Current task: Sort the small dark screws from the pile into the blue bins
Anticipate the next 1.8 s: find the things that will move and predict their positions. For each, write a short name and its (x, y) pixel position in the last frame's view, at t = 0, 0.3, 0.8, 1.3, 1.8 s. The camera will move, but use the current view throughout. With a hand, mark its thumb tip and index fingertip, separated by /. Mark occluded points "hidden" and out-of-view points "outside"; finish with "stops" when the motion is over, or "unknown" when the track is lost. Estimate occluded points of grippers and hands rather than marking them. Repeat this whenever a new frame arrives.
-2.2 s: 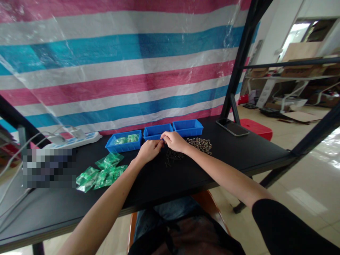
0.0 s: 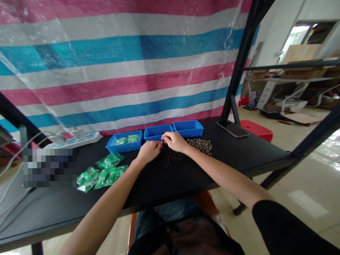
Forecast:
left hand: (162, 142)/(162, 149) (161, 141)/(162, 147) (160, 140)/(160, 143) stops

